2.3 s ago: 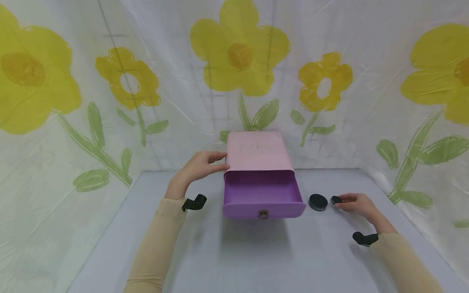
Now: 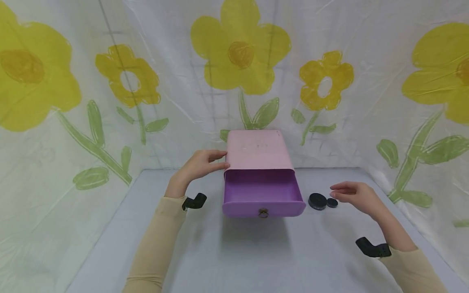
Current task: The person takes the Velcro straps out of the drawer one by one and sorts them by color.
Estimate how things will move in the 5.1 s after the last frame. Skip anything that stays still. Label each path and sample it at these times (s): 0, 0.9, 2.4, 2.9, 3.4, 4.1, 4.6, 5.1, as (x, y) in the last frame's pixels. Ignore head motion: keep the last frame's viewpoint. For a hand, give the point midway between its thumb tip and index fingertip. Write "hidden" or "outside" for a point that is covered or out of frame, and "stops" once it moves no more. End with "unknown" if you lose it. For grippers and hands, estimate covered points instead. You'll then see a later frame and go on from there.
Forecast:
purple drawer: (264, 205) (264, 205) (264, 206) (264, 202) (262, 191) (261, 182) (259, 177) (259, 175)
right hand: (329, 192) (311, 199) (264, 221) (262, 215) (261, 205) (260, 193) (258, 187) (257, 184)

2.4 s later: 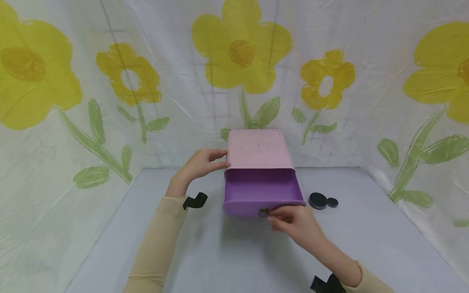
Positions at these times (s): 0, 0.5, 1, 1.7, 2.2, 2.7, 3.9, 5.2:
purple drawer: (265, 205) (264, 201) (263, 190) (261, 181) (260, 177) stops
right hand: (265, 220) (262, 214) (262, 204) (260, 192) (259, 186) (258, 183) (259, 200) (255, 201)

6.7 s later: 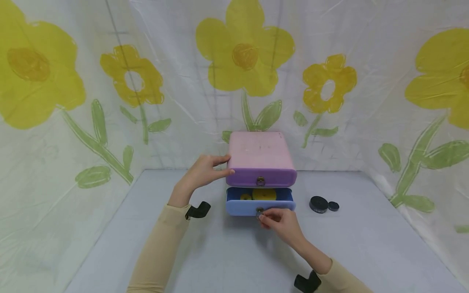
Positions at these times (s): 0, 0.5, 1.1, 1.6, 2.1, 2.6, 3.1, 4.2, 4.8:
blue drawer: (260, 206) (260, 208) (260, 213) (261, 216) (261, 219) (262, 223) stops
right hand: (257, 218) (256, 220) (257, 226) (258, 230) (259, 233) (260, 239) (260, 240) (276, 212) (269, 207)

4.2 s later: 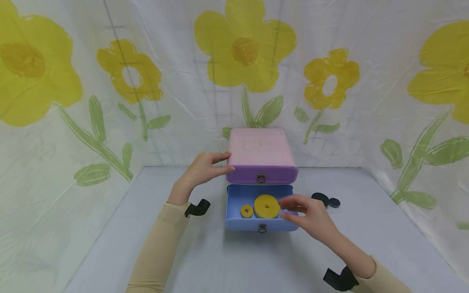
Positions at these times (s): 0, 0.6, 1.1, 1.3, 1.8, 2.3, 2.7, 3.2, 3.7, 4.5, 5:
large yellow Velcro roll: (267, 207) (267, 207) (268, 207) (268, 207) (267, 207) (267, 209) (268, 207) (272, 205) (280, 201) (298, 198) (312, 196)
right hand: (277, 210) (270, 204) (265, 207) (264, 207) (263, 207) (263, 208) (265, 206) (268, 204) (275, 201) (294, 197) (309, 195)

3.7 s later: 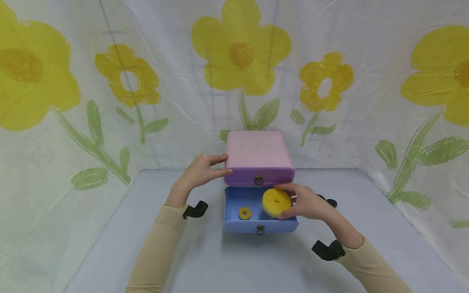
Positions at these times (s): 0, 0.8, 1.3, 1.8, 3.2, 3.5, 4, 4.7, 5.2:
large yellow Velcro roll: (277, 202) (294, 198) (309, 196) (318, 200) (321, 217) stops
right hand: (273, 202) (291, 198) (306, 195) (314, 200) (316, 217) (318, 219) (320, 220) (323, 220) (323, 218)

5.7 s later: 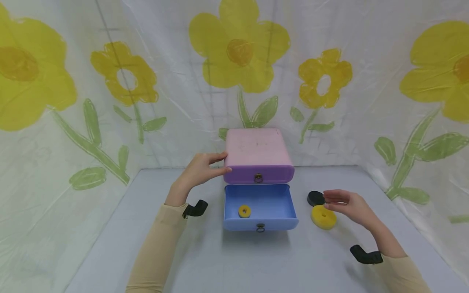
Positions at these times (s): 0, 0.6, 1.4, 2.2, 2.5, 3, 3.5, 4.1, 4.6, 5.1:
small yellow Velcro roll: (245, 212) (245, 212) (245, 212) (245, 212) (245, 212) (245, 212) (244, 211) (246, 211) (253, 207) (266, 202)
right hand: (321, 199) (309, 191) (285, 195) (256, 203) (249, 206) (244, 210) (242, 212) (243, 212) (250, 209) (262, 203)

